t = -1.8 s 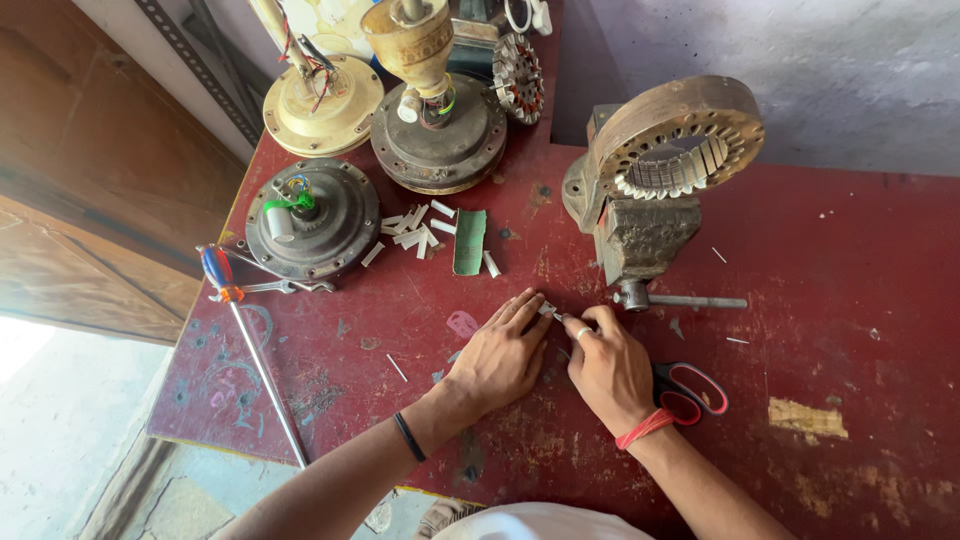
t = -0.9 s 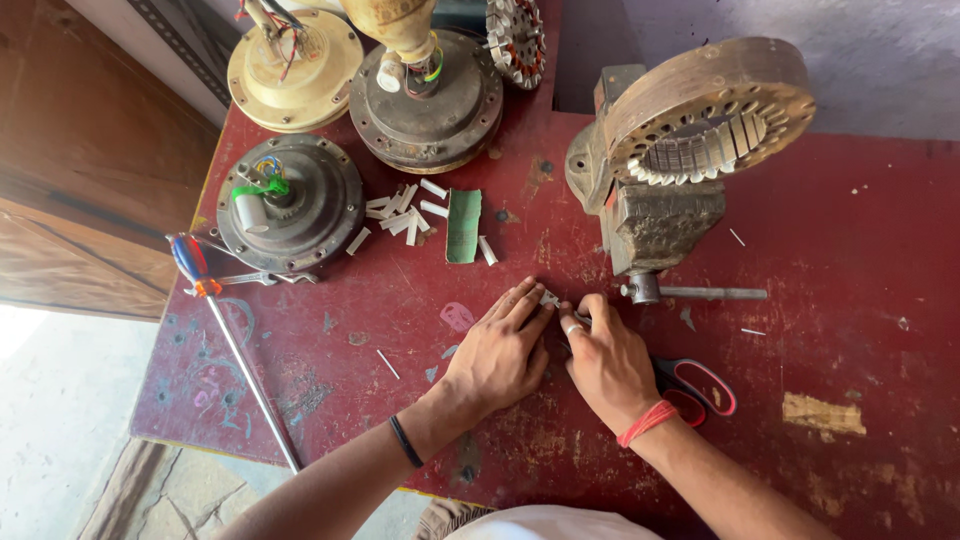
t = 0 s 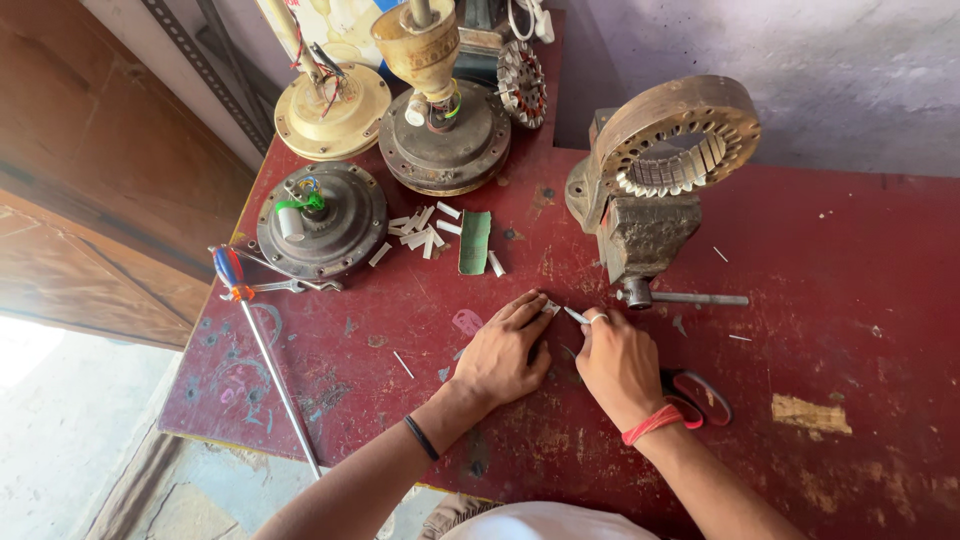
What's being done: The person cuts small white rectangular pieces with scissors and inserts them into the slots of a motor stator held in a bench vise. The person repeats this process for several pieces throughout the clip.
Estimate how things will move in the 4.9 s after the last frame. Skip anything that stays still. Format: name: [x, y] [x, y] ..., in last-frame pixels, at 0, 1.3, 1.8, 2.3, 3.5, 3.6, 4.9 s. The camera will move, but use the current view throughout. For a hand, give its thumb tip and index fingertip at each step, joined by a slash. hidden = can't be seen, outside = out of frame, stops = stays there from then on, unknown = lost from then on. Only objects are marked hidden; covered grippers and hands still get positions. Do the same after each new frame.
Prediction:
left hand: [543, 351]/[548, 306] [546, 342]/[547, 297] [549, 344]/[549, 300] [547, 351]/[551, 311] [552, 343]/[551, 311] [552, 344]/[552, 314] [544, 325]/[528, 296]
right hand: [590, 328]/[593, 320] [589, 357]/[568, 314] [586, 361]/[561, 327] [598, 343]/[578, 318] [594, 344]/[570, 311] [591, 348]/[569, 315] [596, 344]/[586, 322]

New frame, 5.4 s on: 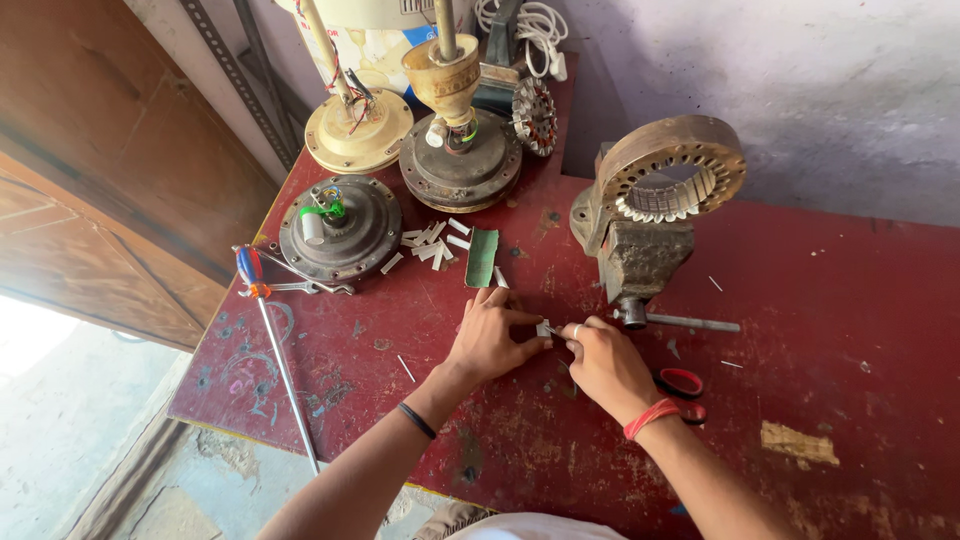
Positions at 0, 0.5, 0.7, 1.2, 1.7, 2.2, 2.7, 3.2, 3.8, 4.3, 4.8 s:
red and black scissors: [654, 382] [648, 367] [650, 371] [646, 382] [648, 373] [650, 399] stops
left hand: [546, 347]/[538, 320] [539, 343]/[542, 320] [538, 339]/[542, 318] [532, 339]/[541, 320] [530, 343]/[538, 320] [524, 340]/[537, 309] [535, 338]/[551, 309] [534, 327]/[551, 310] [534, 329]/[514, 312] [563, 339]/[529, 317] [557, 336]/[542, 315]
right hand: [579, 347]/[565, 332] [578, 345]/[562, 332] [580, 356]/[561, 338] [572, 348]/[559, 336] [580, 360]/[560, 340] [576, 353]/[565, 338] [578, 354]/[571, 344] [577, 354]/[569, 342] [582, 358]/[572, 340] [583, 369]/[572, 345] [581, 375]/[568, 343]

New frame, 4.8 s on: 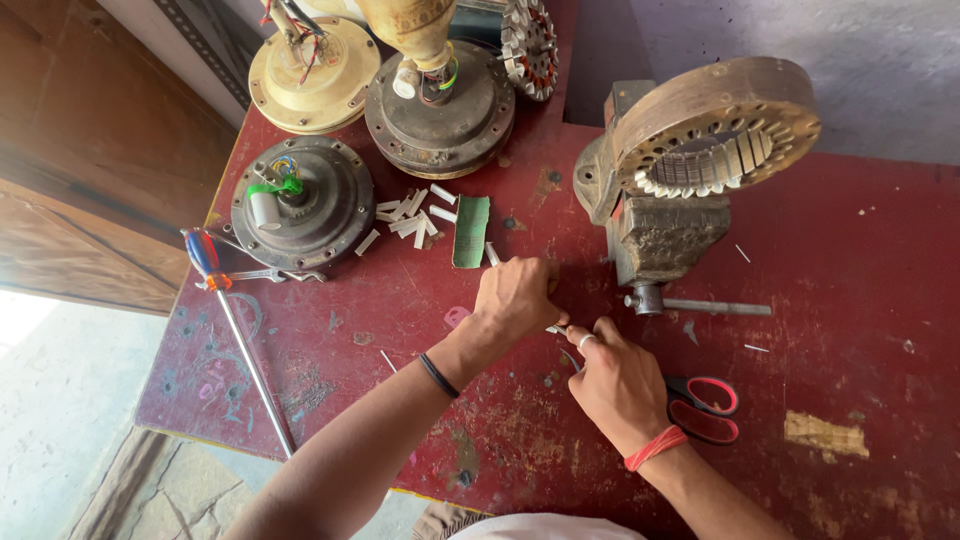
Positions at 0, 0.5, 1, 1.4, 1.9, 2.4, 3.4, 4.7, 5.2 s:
red and black scissors: [669, 391] [675, 403] [707, 423] [698, 417] [694, 404] [686, 405] [683, 406] [689, 400] [677, 416]
left hand: [563, 320]/[545, 296] [565, 323]/[541, 295] [546, 339]/[539, 308] [559, 378]/[559, 341] [556, 378]/[559, 332] [559, 382]/[552, 338] [571, 377]/[561, 337] [567, 373]/[562, 334] [564, 371]/[560, 340]
right hand: [591, 366]/[576, 329] [588, 363]/[573, 347] [604, 355]/[605, 346] [601, 357]/[589, 338] [604, 372]/[584, 342] [601, 366]/[585, 338] [605, 364]/[591, 336] [603, 367]/[590, 334] [594, 363]/[590, 322]

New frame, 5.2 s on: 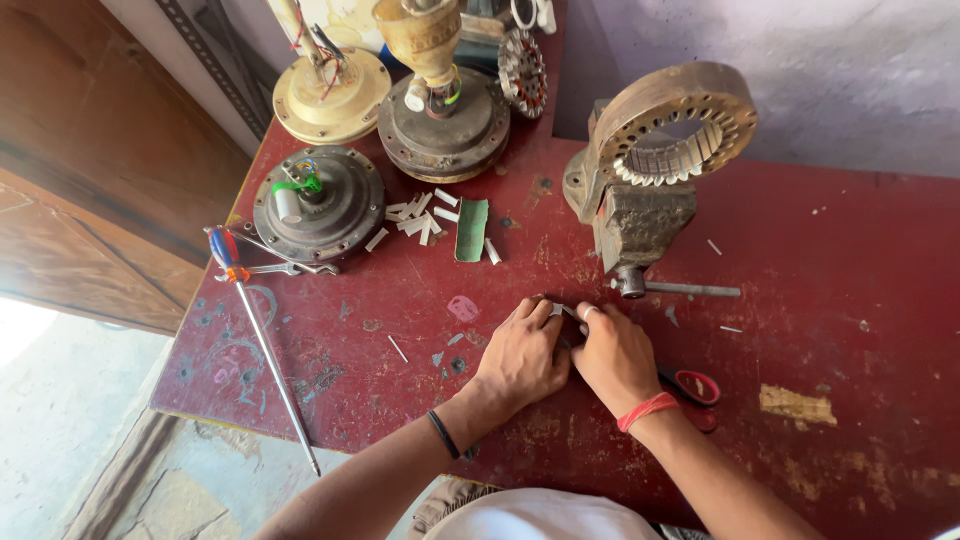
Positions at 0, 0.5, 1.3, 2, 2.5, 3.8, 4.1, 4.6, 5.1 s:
red and black scissors: [662, 382] [742, 392] [739, 371] stops
small white insulation paper piece: [558, 309] [553, 320] [557, 331] [592, 302] [605, 280] [631, 192] [622, 174] stops
left hand: [561, 351]/[557, 324] [551, 331]/[548, 295] [543, 324]/[540, 300] [592, 301]/[601, 285] [586, 284]/[593, 265] [557, 265]/[554, 259] [559, 281]/[556, 275] stops
right hand: [587, 348]/[583, 311] [651, 355]/[648, 344] [561, 336]/[565, 326] [601, 313]/[587, 317] [612, 308]/[615, 275] [633, 201]/[627, 203] [627, 183]/[618, 190] [627, 174]/[617, 190] [624, 173]/[620, 178]

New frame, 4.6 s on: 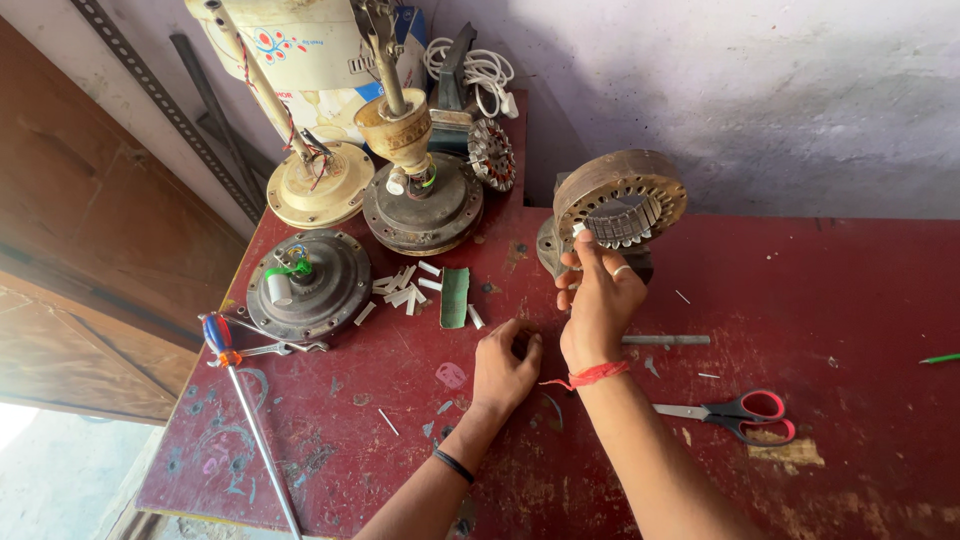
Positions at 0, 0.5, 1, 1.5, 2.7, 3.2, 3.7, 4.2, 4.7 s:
left hand: [537, 336]/[533, 331] [536, 339]/[533, 331] [536, 338]/[532, 331] [536, 339]/[534, 332] [539, 341]/[536, 334] [558, 280]/[512, 215] [591, 245]/[578, 204] [455, 315]/[439, 297] [484, 332]/[482, 300]
right hand: [584, 235]/[578, 248] [582, 233]/[580, 237] [570, 242]/[574, 241] [582, 247]/[577, 248] [580, 226]/[588, 238] [660, 250]/[718, 202] [640, 238]/[661, 193] [596, 387]/[596, 384] [594, 378]/[596, 378]

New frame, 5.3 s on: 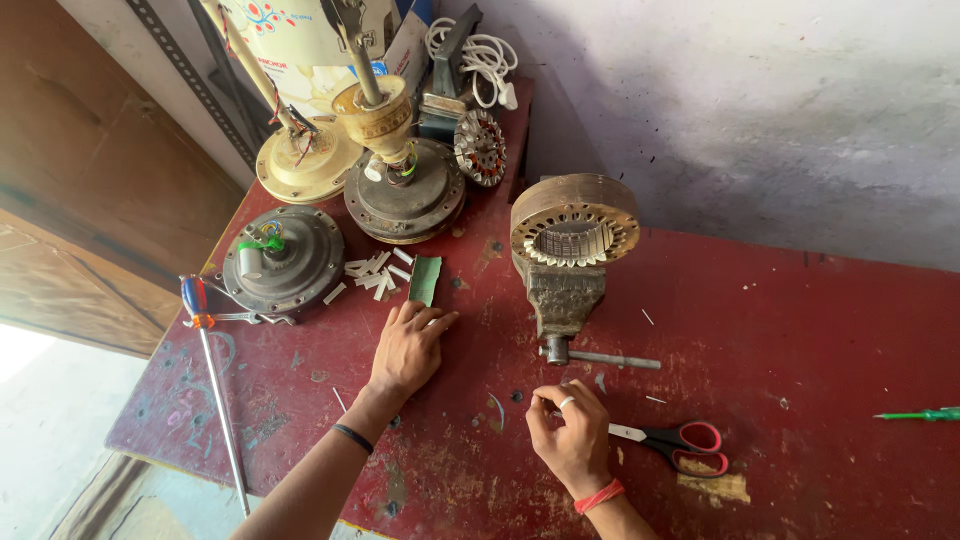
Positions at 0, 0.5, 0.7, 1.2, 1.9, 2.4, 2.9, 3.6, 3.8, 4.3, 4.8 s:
red and black scissors: [650, 438] [650, 438] [650, 438] [638, 447] [558, 402] [556, 396] [556, 404] [552, 431] [552, 431] [554, 426] [562, 420]
left hand: [428, 336]/[452, 312] [445, 347]/[453, 338] [457, 358]/[460, 348] [470, 360]/[464, 346] [479, 361]/[456, 344] [487, 359]/[459, 346] [483, 357]/[464, 345] [489, 383]/[488, 365] [527, 429]/[527, 398] [539, 439]/[547, 410] [474, 364]/[474, 338]
right hand: [536, 396]/[536, 396] [544, 398]/[544, 385] [562, 420]/[554, 392] [576, 422]/[570, 411] [511, 382]/[498, 366] [510, 394]/[492, 365] [510, 395]/[496, 366] [499, 406]/[486, 382] [501, 406]/[487, 383] [502, 405]/[487, 383] [515, 378]/[511, 359]

